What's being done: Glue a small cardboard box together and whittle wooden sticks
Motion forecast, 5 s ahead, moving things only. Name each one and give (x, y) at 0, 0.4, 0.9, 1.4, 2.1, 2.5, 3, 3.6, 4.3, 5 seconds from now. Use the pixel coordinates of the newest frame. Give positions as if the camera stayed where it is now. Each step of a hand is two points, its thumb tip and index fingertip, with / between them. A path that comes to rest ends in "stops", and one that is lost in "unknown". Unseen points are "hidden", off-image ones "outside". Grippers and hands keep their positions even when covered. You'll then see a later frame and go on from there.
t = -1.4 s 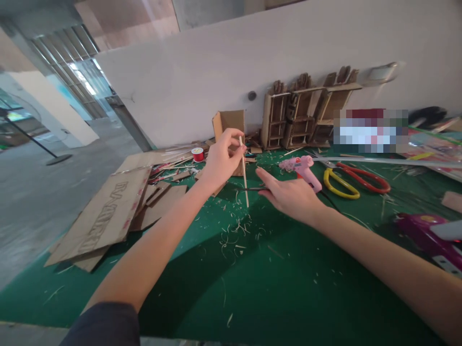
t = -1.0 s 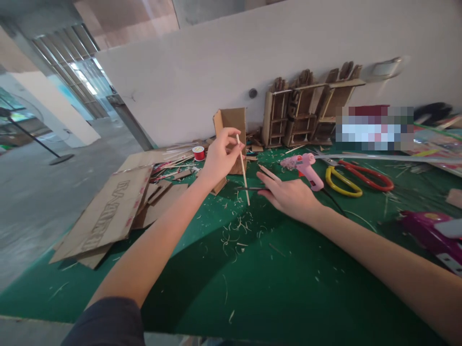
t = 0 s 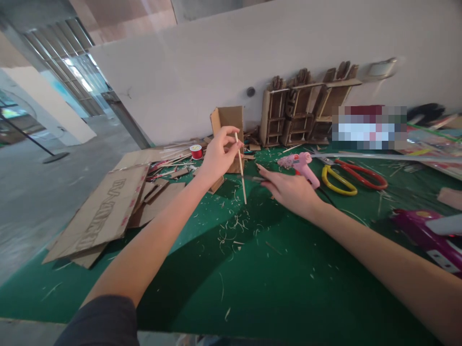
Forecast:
small craft knife: (260, 180) (252, 192) (262, 173) (258, 182) (251, 196) (252, 193) (258, 177) (254, 184) (255, 179) (252, 181)
right hand: (264, 183)/(259, 173) (261, 190)/(252, 182) (267, 179)/(260, 169) (262, 187)/(257, 170) (259, 192)/(254, 188) (260, 191)/(255, 187) (263, 185)/(256, 179) (269, 189)/(252, 180) (277, 190)/(252, 175) (276, 188)/(250, 176)

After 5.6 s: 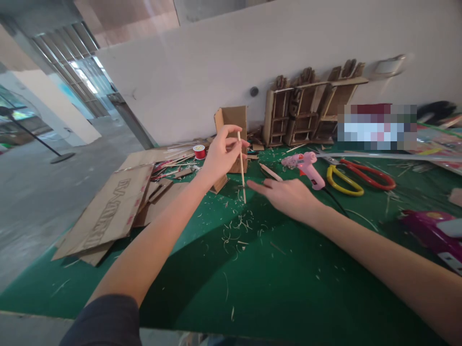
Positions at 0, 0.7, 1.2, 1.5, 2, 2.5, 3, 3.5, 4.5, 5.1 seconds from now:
small craft knife: (253, 186) (254, 186) (260, 173) (255, 181) (261, 173) (257, 183) (252, 200) (255, 187) (257, 190) (255, 194)
left hand: (243, 141)/(244, 131) (243, 139)/(244, 128) (243, 141)/(243, 130) (249, 145)/(245, 125) (248, 148)/(245, 130) (247, 147)/(245, 130) (247, 150)/(245, 133) (247, 149)/(246, 132) (242, 151)/(236, 126) (243, 150)/(238, 129)
right hand: (278, 190)/(251, 181) (278, 189)/(254, 179) (279, 183)/(257, 171) (278, 185)/(255, 176) (279, 182)/(259, 170) (276, 186)/(257, 178) (273, 196)/(252, 192) (276, 190)/(255, 183) (275, 193)/(256, 187) (274, 196)/(255, 190)

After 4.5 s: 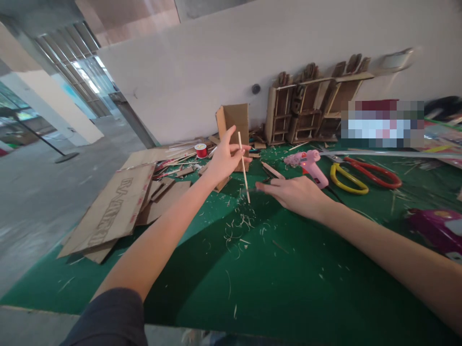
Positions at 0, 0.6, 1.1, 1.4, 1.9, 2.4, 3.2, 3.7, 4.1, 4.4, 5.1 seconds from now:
small craft knife: (258, 189) (256, 194) (256, 196) (259, 187) (255, 192) (256, 200) (254, 199) (255, 199) (253, 196) (255, 184) (255, 187)
left hand: (243, 150)/(237, 126) (244, 149)/(238, 128) (245, 148)/(249, 143) (243, 148)/(248, 143) (240, 149)/(246, 143) (244, 148)/(247, 147) (243, 149)/(249, 148) (244, 148)/(250, 146) (240, 147)/(246, 144) (237, 148)/(241, 144) (238, 148)/(243, 147)
right hand: (276, 193)/(257, 186) (275, 195)/(257, 189) (274, 196)/(256, 191) (278, 189)/(259, 181) (275, 193)/(255, 186) (273, 198)/(256, 193) (269, 199)/(254, 193) (267, 199)/(253, 192) (266, 197)/(253, 191) (266, 190)/(253, 182) (269, 191)/(252, 184)

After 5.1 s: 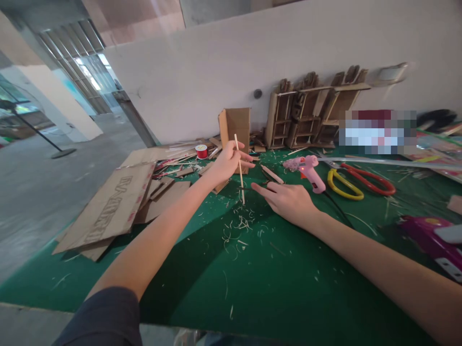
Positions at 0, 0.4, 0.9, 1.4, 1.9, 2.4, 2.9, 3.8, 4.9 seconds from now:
small craft knife: (254, 189) (252, 197) (256, 189) (255, 191) (255, 198) (256, 193) (257, 195) (257, 194) (264, 177)
right hand: (267, 194)/(251, 186) (265, 199)/(251, 193) (272, 194)/(255, 185) (272, 195)/(255, 188) (270, 200)/(254, 192) (268, 198)/(254, 190) (270, 199)/(255, 189) (273, 199)/(256, 189) (279, 186)/(267, 173)

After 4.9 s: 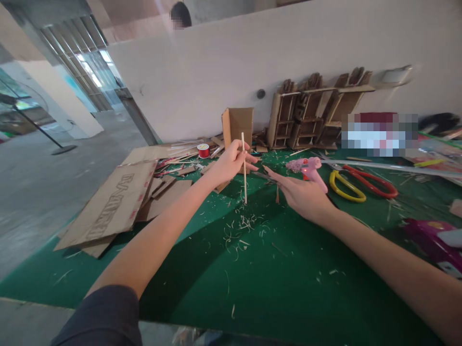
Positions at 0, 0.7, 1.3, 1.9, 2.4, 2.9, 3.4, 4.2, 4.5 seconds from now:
small craft knife: (267, 177) (270, 183) (261, 201) (264, 193) (263, 197) (264, 196) (264, 194) (261, 195) (261, 200)
right hand: (282, 186)/(270, 173) (277, 188)/(271, 183) (269, 201)/(265, 198) (270, 195)/(267, 193) (269, 198)/(266, 197) (269, 198)/(266, 194) (270, 197)/(265, 193) (270, 199)/(263, 192) (269, 201)/(264, 199)

